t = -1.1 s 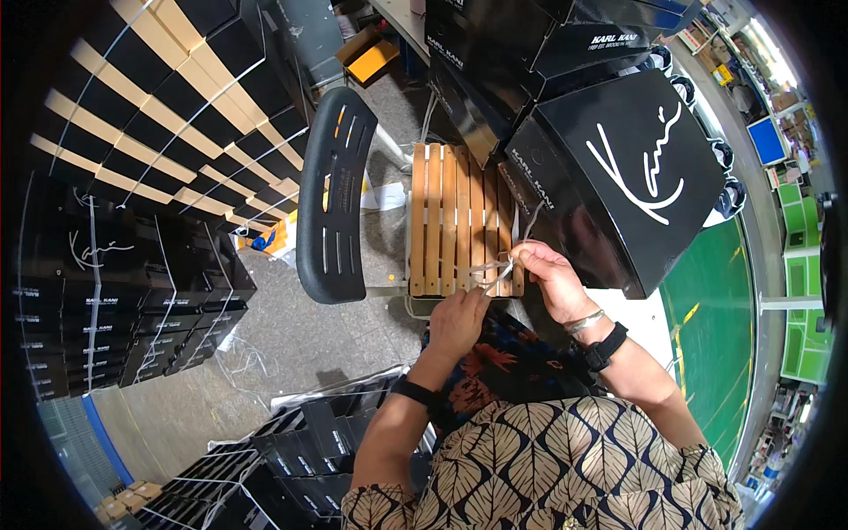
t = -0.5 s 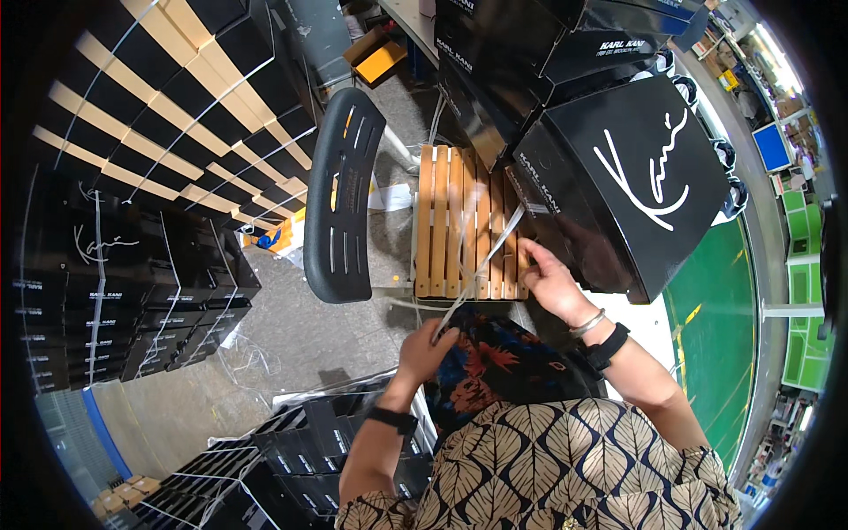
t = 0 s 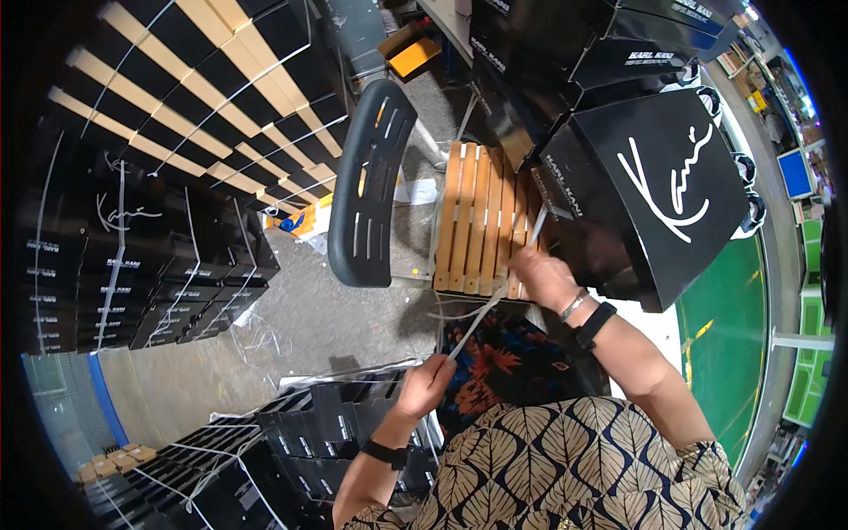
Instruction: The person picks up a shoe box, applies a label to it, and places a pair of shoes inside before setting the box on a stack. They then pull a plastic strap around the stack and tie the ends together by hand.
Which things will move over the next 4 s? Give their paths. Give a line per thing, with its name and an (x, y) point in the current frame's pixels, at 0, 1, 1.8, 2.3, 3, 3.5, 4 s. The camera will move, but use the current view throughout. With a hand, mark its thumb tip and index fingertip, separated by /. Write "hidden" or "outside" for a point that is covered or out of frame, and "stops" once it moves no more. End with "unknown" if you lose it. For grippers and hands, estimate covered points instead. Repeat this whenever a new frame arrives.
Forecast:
white plastic strap: (493, 301) (468, 315) (477, 318) (417, 327) (417, 257) (391, 318) (395, 323)
left hand: (452, 363)/(450, 363) (407, 414)/(399, 421) (444, 441)/(444, 441) (311, 341)/(332, 348) (249, 167)/(269, 169) (235, 311)/(249, 323) (314, 414)/(314, 420)
right hand: (522, 272)/(512, 261) (511, 243)/(509, 238) (500, 225)/(496, 222) (464, 344)/(468, 329) (529, 329)/(542, 335) (559, 326)/(543, 301) (513, 336)/(502, 327)

